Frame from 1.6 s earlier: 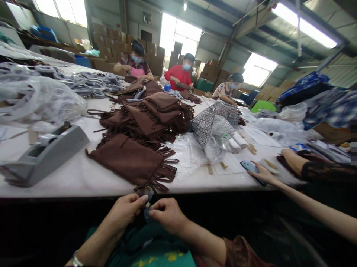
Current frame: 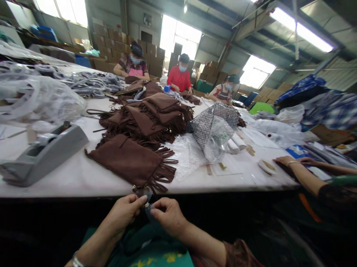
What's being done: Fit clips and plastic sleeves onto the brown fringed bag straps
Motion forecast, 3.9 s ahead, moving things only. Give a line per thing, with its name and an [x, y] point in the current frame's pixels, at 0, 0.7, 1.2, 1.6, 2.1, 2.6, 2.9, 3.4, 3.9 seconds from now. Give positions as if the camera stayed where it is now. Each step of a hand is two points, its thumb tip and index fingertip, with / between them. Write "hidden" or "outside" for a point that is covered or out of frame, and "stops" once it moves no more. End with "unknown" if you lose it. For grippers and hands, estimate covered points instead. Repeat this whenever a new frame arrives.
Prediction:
clear plastic sleeve: [148, 205] [147, 205] [142, 209] [133, 209] [126, 208] [126, 201] [125, 198] stops
left hand: [148, 194]/[141, 205] [147, 196]/[139, 205] [133, 186]/[131, 197] [129, 191]/[130, 201] [128, 198]/[130, 205] [128, 197]/[130, 207] [127, 195]/[123, 208] [128, 200]/[119, 212] [125, 196]/[128, 203]
right hand: [153, 212]/[149, 211] [149, 209]/[148, 209] [142, 204]/[140, 206] [133, 195]/[132, 201] [132, 204]/[133, 210] [128, 200]/[129, 210] [132, 198]/[128, 195] [128, 201]/[125, 199] [129, 193]/[124, 191]

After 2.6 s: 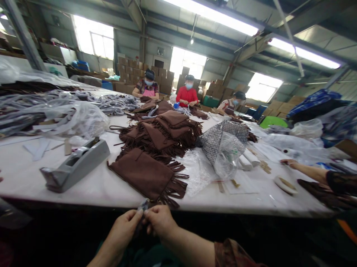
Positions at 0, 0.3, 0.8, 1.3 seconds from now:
left hand: [145, 208]/[145, 220] [146, 206]/[140, 219] [145, 211]/[136, 223] [142, 208]/[144, 215]
right hand: [144, 212]/[144, 222] [149, 210]/[144, 207] [144, 213]/[141, 211] [145, 205]/[140, 203]

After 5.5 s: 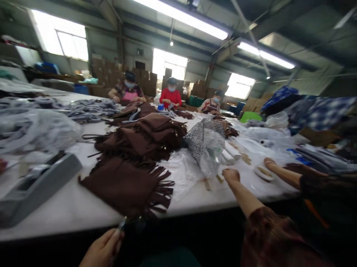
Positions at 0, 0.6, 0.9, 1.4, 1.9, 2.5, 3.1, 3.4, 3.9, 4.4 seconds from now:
clear plastic sleeve: [122, 225] [121, 232] [119, 231] [118, 232] [120, 231] [120, 236] [118, 240] [121, 240] [117, 241] hidden
left hand: [122, 227]/[122, 239] [117, 241]/[119, 251] [114, 244]/[120, 250] [113, 243]/[119, 250] [109, 250]/[115, 241] [114, 244]/[116, 255] [116, 249]/[114, 255] [117, 246]/[116, 257] [117, 247]/[116, 256] [115, 253]/outside
right hand: [224, 172]/[223, 174] [120, 241]/[121, 252] [118, 242]/[120, 250] [115, 245]/[111, 252] [118, 241]/[117, 250] [122, 247]/[117, 254] [117, 250]/[114, 254] [116, 250]/[116, 250] [117, 251]/[112, 246] [114, 239]/[118, 247]

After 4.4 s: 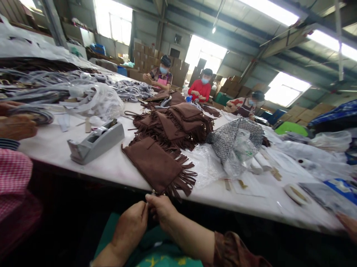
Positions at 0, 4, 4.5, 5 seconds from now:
brown fringed bag: [156, 163] [202, 113] stops
brown fringed bag: hidden [154, 142] [147, 158] [138, 178]
left hand: [147, 206]/[147, 216] [145, 150]/[147, 150] unknown

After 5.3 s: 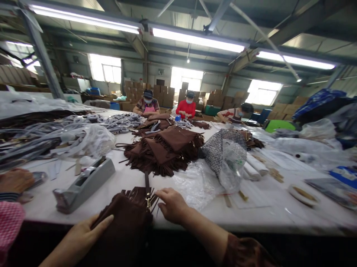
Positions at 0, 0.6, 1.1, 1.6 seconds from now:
brown fringed bag: [124, 226] [109, 209] [146, 189] [147, 155]
left hand: [116, 218]/[116, 219] [103, 188]/[102, 180] [132, 158]/[134, 154] [151, 139]/[151, 137]
right hand: [158, 208]/[151, 197] [166, 202]/[167, 206] [182, 172]/[181, 177] [179, 199]/[176, 194]

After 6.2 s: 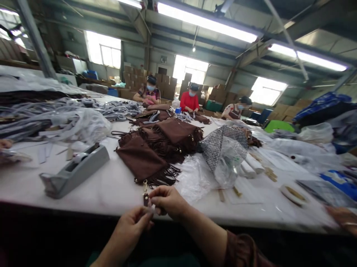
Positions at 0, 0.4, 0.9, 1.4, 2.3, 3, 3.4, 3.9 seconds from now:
clear plastic sleeve: [152, 211] [148, 209] [147, 210] [147, 211] [139, 221] [143, 228] [147, 234] [136, 239]
right hand: [150, 202]/[150, 199] [148, 210]/[149, 210] [225, 187]/[222, 192] [237, 186]/[236, 189] unknown

